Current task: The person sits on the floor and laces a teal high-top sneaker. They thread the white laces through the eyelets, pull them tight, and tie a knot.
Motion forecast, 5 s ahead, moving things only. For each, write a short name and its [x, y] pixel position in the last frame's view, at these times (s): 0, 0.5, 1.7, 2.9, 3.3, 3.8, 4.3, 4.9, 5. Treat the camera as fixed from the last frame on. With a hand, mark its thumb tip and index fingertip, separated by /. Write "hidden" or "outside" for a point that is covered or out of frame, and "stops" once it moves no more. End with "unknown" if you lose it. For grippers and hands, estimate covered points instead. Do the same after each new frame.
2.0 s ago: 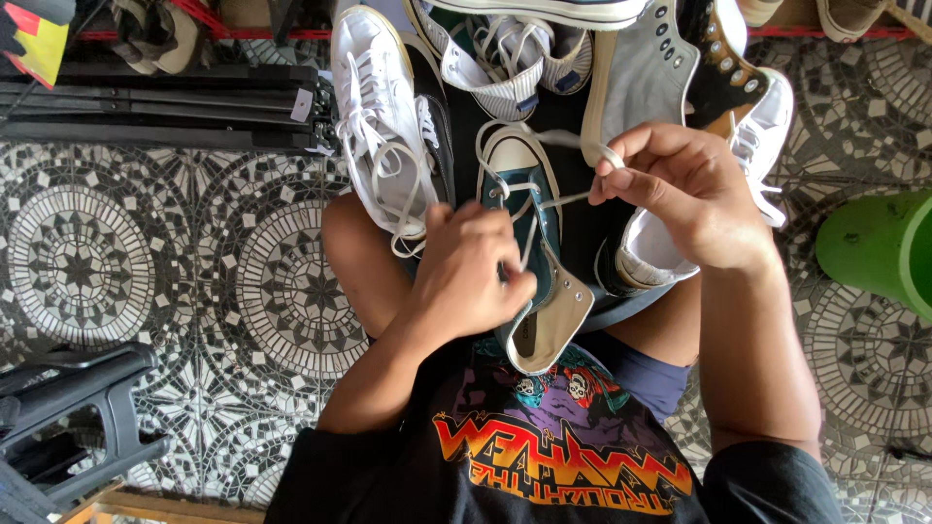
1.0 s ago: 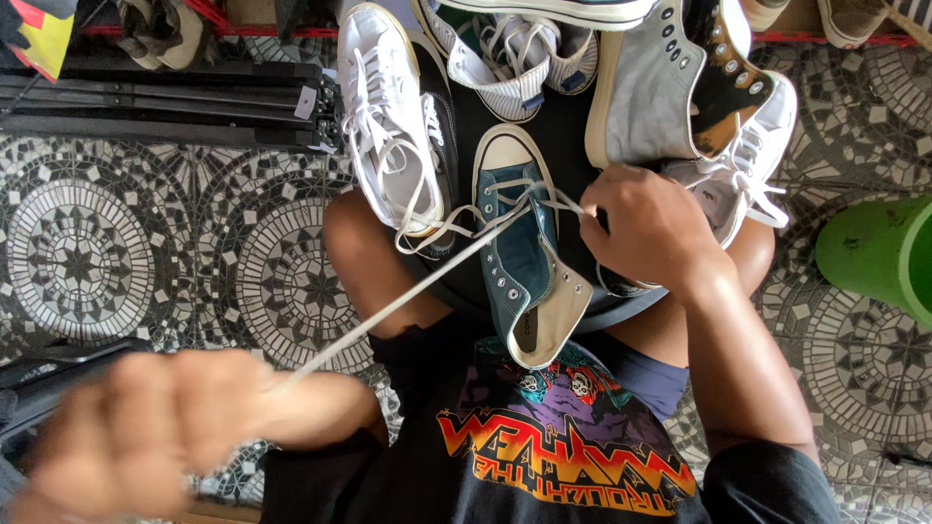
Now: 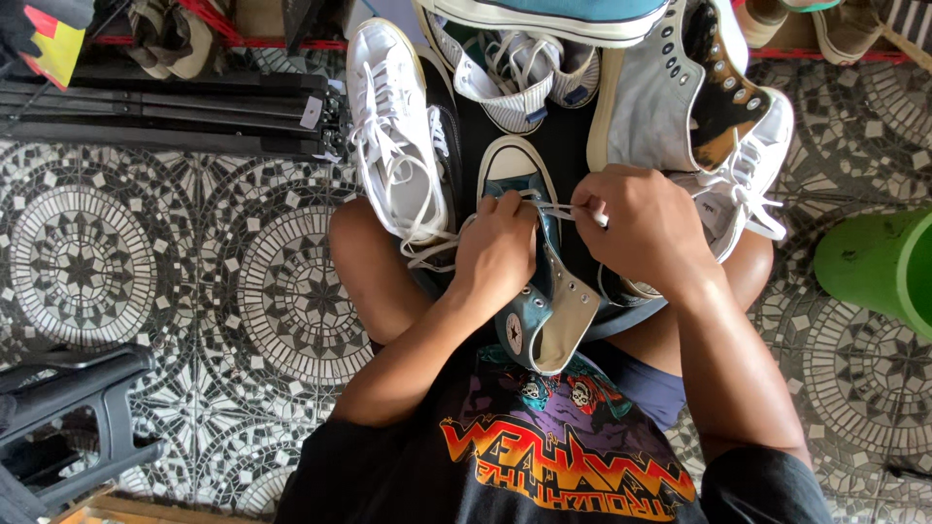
teal high-top sneaker: [539, 259] [558, 266] [547, 252] [548, 270] [550, 258] [548, 278] [550, 256] [549, 264] [549, 264]
white shoelace: [545, 207] [568, 213] [559, 220] [508, 212] [526, 184] [511, 241] [498, 212] [494, 225] [494, 215]
left hand: [530, 225]/[528, 221] [565, 232]/[561, 237] [526, 337]/[506, 347] [519, 307]/[505, 319] [511, 216]/[507, 181] [534, 246]/[544, 223] [529, 234]/[537, 239] [434, 263]/[453, 262] [432, 257]/[459, 243]
right hand: [582, 217]/[582, 206] [604, 237]/[602, 218] [600, 220]/[603, 205] [523, 214]/[529, 213] [554, 191]/[537, 173] [519, 243]/[506, 226] [568, 187]/[542, 165] [539, 214]/[533, 229] [541, 213]/[539, 235]

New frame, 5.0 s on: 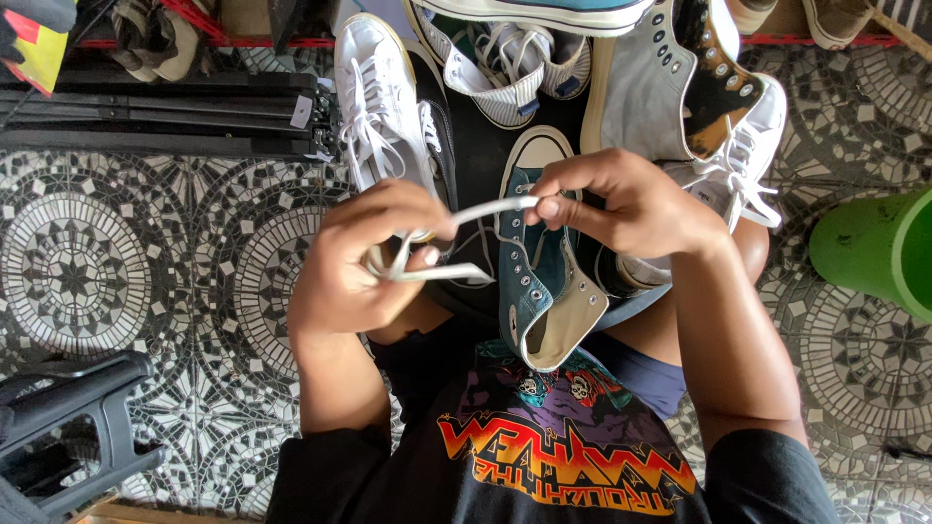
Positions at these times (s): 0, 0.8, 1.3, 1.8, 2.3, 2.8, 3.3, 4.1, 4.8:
white shoelace: [488, 210] [534, 202] [573, 215] [550, 234] [579, 203] [553, 191] [566, 168] [542, 196] [560, 200]
left hand: [426, 255]/[453, 240] [453, 236]/[459, 261] [557, 225]/[545, 257] [501, 232]/[494, 274] [522, 217]/[520, 258] [569, 222]/[552, 257] [484, 204]/[487, 237] [537, 206]/[546, 227] [529, 203]/[534, 236]
right hand: [535, 206]/[534, 229] [638, 157]/[635, 190] [589, 200]/[553, 145] [609, 215]/[589, 225] [713, 178]/[699, 201] [565, 185]/[571, 212] [741, 85]/[745, 140] [541, 197]/[551, 199] [539, 220]/[520, 191]

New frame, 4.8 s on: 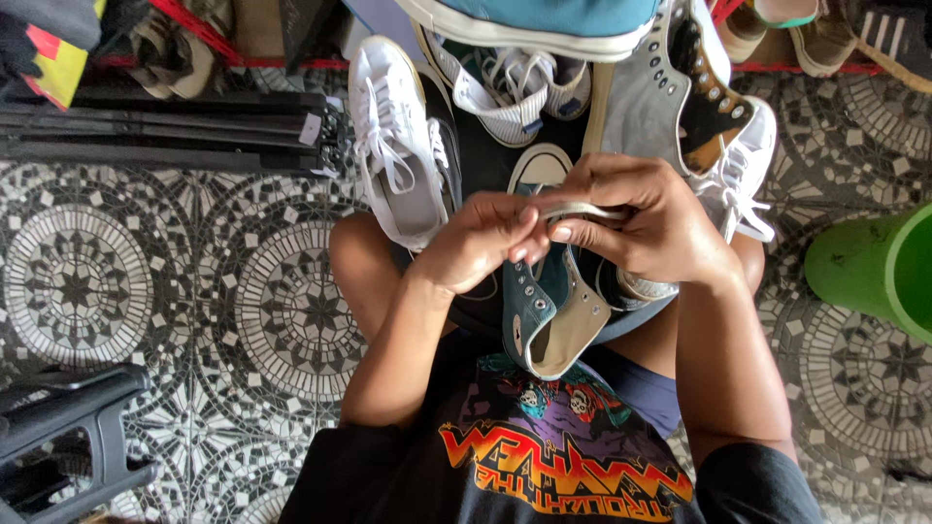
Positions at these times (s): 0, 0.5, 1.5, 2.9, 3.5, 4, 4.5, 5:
white shoelace: [565, 211] [561, 210] [521, 217] [538, 209] [552, 226] [533, 220] [527, 219] [518, 220]
left hand: [534, 215]/[540, 247] [542, 234]/[539, 258] [524, 268]/[507, 245] [529, 267]/[520, 217] [528, 229]/[536, 222] [484, 190]/[474, 221] [472, 225]/[459, 193] [420, 247]/[457, 231]
right hand: [545, 229]/[527, 202] [528, 230]/[525, 225] [522, 217]/[515, 214] [547, 253]/[557, 253] [627, 293]/[618, 297] [629, 243]/[645, 276] [581, 244]/[590, 237] [570, 231]/[572, 231]

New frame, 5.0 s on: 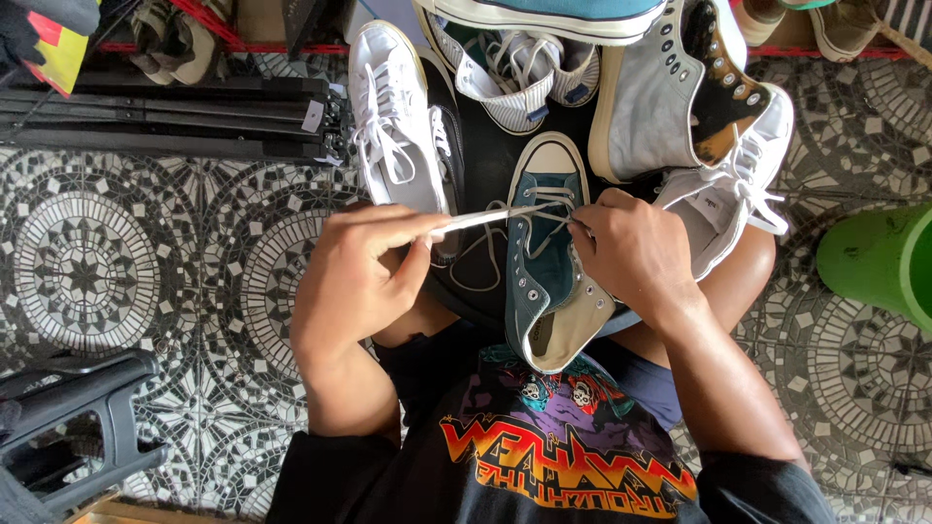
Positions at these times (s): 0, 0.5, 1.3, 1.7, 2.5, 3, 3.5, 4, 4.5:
white shoelace: [521, 213] [525, 204] [545, 209] [557, 220] [531, 205] [545, 210] [562, 215] stops
left hand: [420, 241]/[458, 225] [408, 189]/[428, 182] [481, 241]/[470, 234] [511, 204]/[510, 224] [500, 201]/[522, 180] [492, 206]/[502, 205] [541, 219]/[550, 179] [531, 226]/[543, 190] [531, 225]/[533, 193]
right hand: [575, 223]/[577, 223] [603, 227]/[604, 223] [719, 243]/[722, 255] [710, 279]/[705, 298] [550, 217]/[544, 213] [609, 221]/[611, 228] [618, 216]/[617, 239] [666, 206]/[658, 239] [666, 213]/[658, 245]

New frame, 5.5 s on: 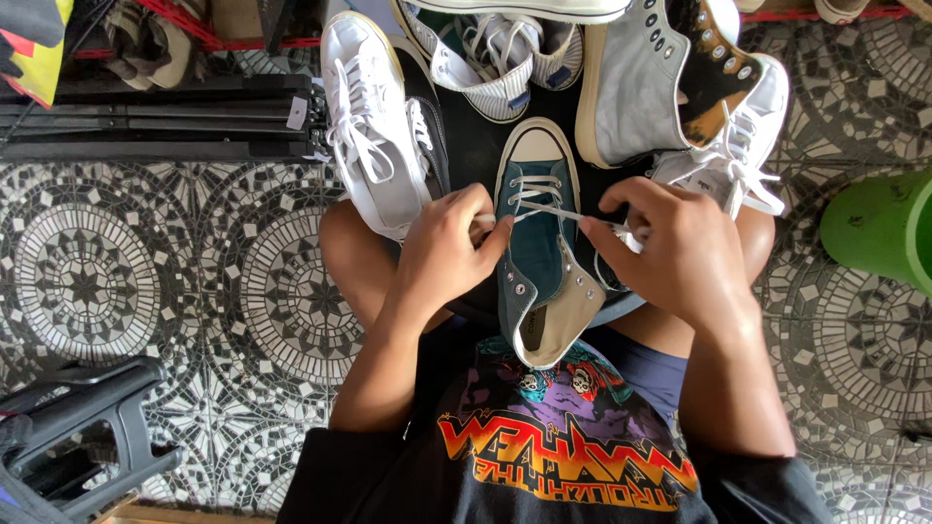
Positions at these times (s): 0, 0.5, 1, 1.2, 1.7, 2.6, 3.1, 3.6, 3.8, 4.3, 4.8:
white shoelace: [542, 207] [540, 206] [539, 203] [540, 208] [574, 201] [591, 195] [559, 150] [602, 201] [578, 197] [570, 187] [516, 165]
left hand: [512, 219]/[479, 228] [509, 227]/[507, 228] [505, 213]/[508, 217] [492, 228]/[499, 228] [562, 206]/[563, 214] [574, 195]/[570, 203] [504, 125]/[505, 115] [604, 214]/[602, 195] [606, 214]/[607, 190] [581, 175]/[555, 179] [487, 86]/[479, 97]
right hand: [587, 222]/[609, 214] [589, 220]/[599, 227] [584, 209]/[592, 210] [594, 233]/[598, 231] [590, 200]/[590, 216] [606, 202]/[613, 189] [630, 218]/[643, 238] [591, 206]/[609, 229] [600, 203]/[611, 218] [597, 210]/[607, 222] [638, 236]/[636, 241]

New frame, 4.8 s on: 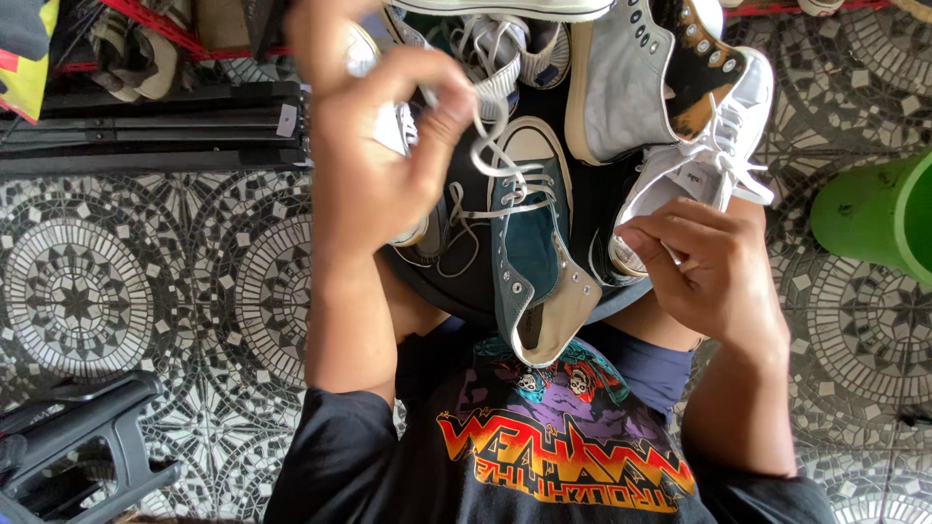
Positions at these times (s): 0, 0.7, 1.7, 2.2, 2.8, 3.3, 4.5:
teal high-top sneaker: [533, 243] [533, 243] [542, 246] [544, 243] [506, 253] [531, 244] [531, 244]
white shoelace: [502, 163] [563, 187] [535, 184] [532, 182] [544, 212] [546, 199] [533, 207]
left hand: [470, 85]/[463, 96] [574, 156]/[548, 156] [543, 228]/[538, 217] [538, 238]/[534, 234] [490, 245]/[489, 261] [507, 271]/[497, 295] [468, 239]/[457, 264]
right hand: [629, 230]/[627, 236] [557, 217]/[562, 221] [570, 233]/[567, 216] [569, 206]/[569, 193] [572, 202]/[575, 195] [620, 180]/[636, 159] [610, 185]/[607, 197]

